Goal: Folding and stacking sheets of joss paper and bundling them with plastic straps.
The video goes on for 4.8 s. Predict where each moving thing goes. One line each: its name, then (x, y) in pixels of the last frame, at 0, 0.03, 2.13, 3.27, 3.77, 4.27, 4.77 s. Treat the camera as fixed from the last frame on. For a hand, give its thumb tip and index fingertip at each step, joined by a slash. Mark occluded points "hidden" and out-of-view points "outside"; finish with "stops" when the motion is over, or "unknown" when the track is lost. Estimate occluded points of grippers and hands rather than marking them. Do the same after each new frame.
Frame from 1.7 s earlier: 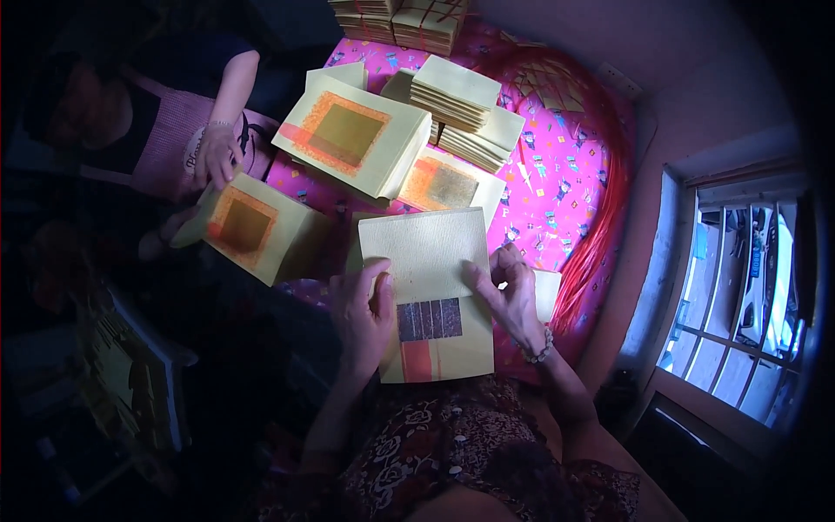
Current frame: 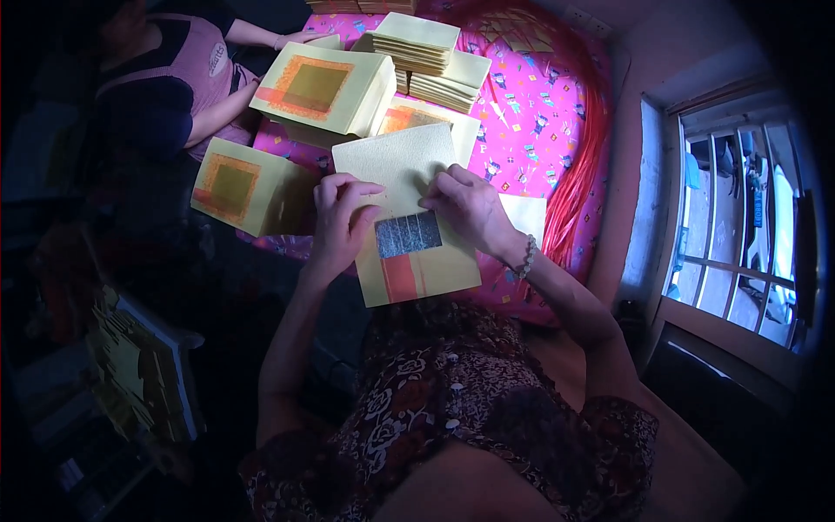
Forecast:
yellow joss paper sheets with silver foil: (395, 174) (396, 173) (517, 161) (497, 221) (492, 218) stops
left hand: (373, 209)/(377, 192) (371, 211)/(376, 194) (509, 263)/(535, 249) (491, 248)/(496, 224) (486, 235)/(463, 202) (479, 227)/(444, 200) (476, 224)/(448, 201)
right hand: (429, 206)/(439, 196) (429, 206)/(440, 197) (559, 187)/(546, 173) (520, 228)/(526, 225) (512, 228)/(520, 217) (508, 252)/(521, 231) (505, 250)/(524, 229)

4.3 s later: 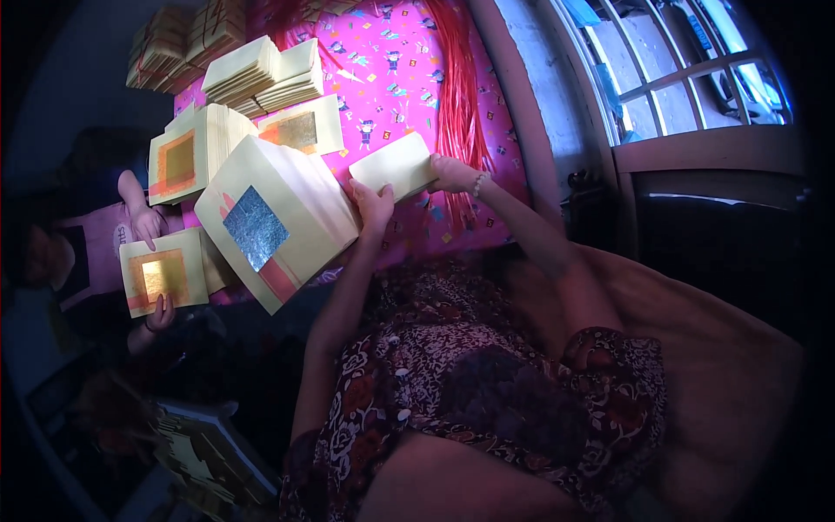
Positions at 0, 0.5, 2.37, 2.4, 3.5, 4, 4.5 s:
yellow joss paper sheets with silver foil: (257, 227) (257, 227) (275, 215) (274, 215) (272, 214) (263, 196) (271, 204)
left hand: (388, 186)/(346, 181) (384, 185)/(350, 180) (308, 273)/(307, 268) (308, 272)/(306, 268) (258, 250)/(248, 241) (249, 240)/(216, 229) (257, 243)/(218, 232)
right hand: (428, 193)/(431, 166) (423, 193)/(431, 163) (347, 243)/(337, 224) (347, 243)/(337, 224) (313, 217)/(312, 201) (301, 174)/(320, 175) (311, 178)/(331, 178)

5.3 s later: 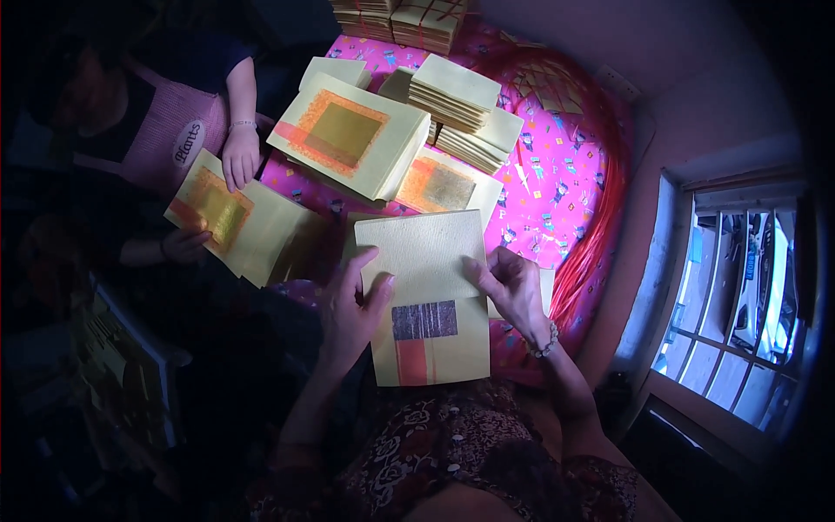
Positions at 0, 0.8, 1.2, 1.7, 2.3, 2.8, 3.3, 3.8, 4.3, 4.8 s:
yellow joss paper sheets with silver foil: (421, 256) (422, 239) (425, 237) (425, 235) (420, 231) (420, 225) (540, 263) (510, 270) (504, 269) (512, 266)
left hand: (389, 284)/(374, 254) (419, 271)/(408, 250) (419, 269)/(408, 251) (391, 268)/(402, 258) (392, 278)/(395, 255) (389, 254)/(410, 243) (529, 308)/(552, 297) (496, 326)/(490, 289) (479, 290)/(463, 261) (496, 299)/(482, 267)
right hand: (471, 265)/(483, 278) (469, 254)/(487, 251) (438, 265)/(452, 260) (441, 268)/(453, 258) (440, 271)/(440, 255) (442, 259)/(458, 235) (583, 275)/(587, 249) (529, 278)/(539, 259) (525, 283)/(540, 269) (531, 271)/(544, 258)

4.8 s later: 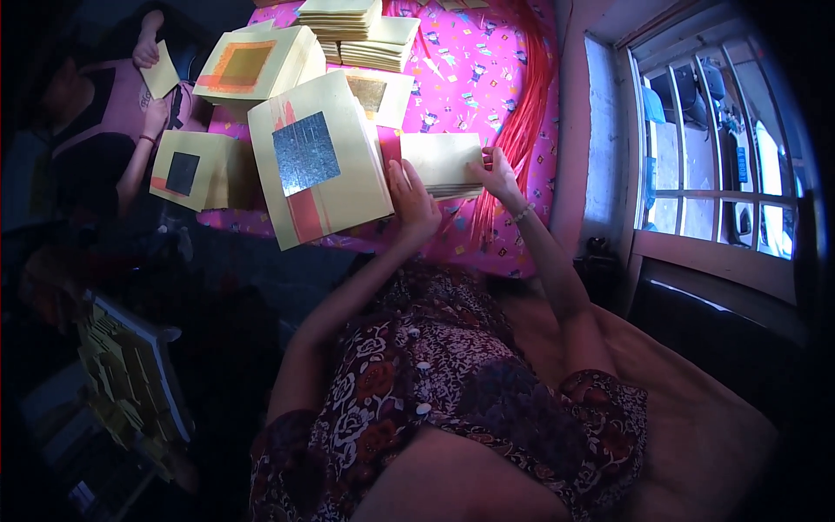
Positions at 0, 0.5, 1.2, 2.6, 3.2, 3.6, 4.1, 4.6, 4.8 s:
yellow joss paper sheets with silver foil: (308, 154) (308, 154) (292, 153) (283, 133) (293, 112) stops
left hand: (430, 194)/(400, 160) (384, 251)/(379, 225) (322, 213)/(320, 205) (271, 170)/(267, 162) (283, 151)/(265, 133) (283, 152)/(261, 129) (282, 147)/(257, 124) (280, 142)/(272, 133) (286, 144)/(282, 139)
right hand: (467, 163)/(481, 151) (435, 141)/(438, 118) (364, 199)/(372, 183) (363, 169)/(357, 137) (357, 132)/(377, 137) (358, 129)/(383, 138) stops

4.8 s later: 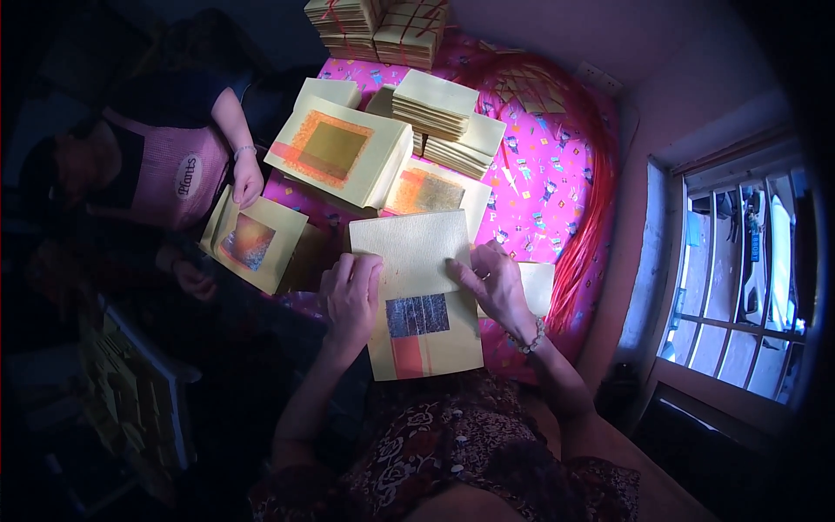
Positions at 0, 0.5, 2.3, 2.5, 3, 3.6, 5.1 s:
yellow joss paper sheets with silver foil: (410, 254) (409, 250) (404, 244) (404, 236) (520, 243) (479, 284) hidden
small stack of folded yellow joss paper: (530, 288) (530, 288) (530, 288) (530, 288) (530, 288) (477, 289) (514, 299)
left hand: (380, 268)/(377, 262) (392, 275)/(379, 256) (376, 285)/(373, 276) (377, 276)/(375, 275) (522, 371)/(531, 349) (471, 303)/(472, 301) (521, 323)/(492, 288)
right hand: (453, 265)/(476, 274) (447, 264)/(473, 257) (408, 281)/(404, 273) (414, 275)/(409, 266) (536, 272)/(544, 266) (488, 316)/(484, 306) (531, 293)/(542, 260)

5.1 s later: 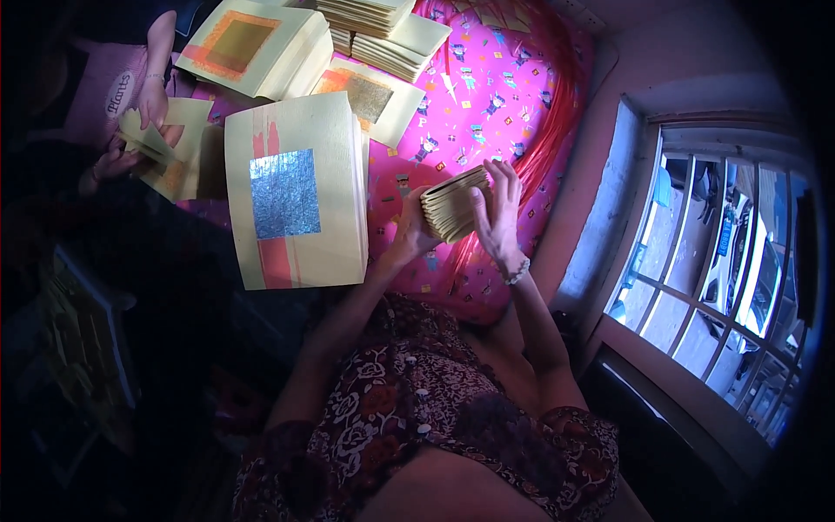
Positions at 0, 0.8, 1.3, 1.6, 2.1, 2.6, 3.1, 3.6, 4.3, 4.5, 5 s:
small stack of folded yellow joss paper: (457, 205) (463, 204) (463, 201) (462, 200) (461, 196) (455, 188) (463, 172) (472, 155) (471, 159) (449, 188) (452, 188)
left hand: (461, 233)/(436, 189) (457, 226)/(437, 191) (455, 223)/(438, 190) (455, 222)/(437, 190) (457, 214)/(443, 185) (454, 197)/(433, 174) (472, 213)/(445, 203) (309, 285)/(297, 264) (472, 196)/(429, 185) (450, 204)/(411, 191) (458, 205)/(422, 191)
right hand: (474, 195)/(490, 165) (460, 244)/(457, 228) (452, 240)/(445, 223) (452, 237)/(445, 219) (451, 220)/(450, 197) (471, 193)/(475, 156) (483, 173)/(480, 160) (493, 160)/(491, 153) (492, 163)/(488, 155) (463, 189)/(460, 166) (464, 55)/(473, 47)

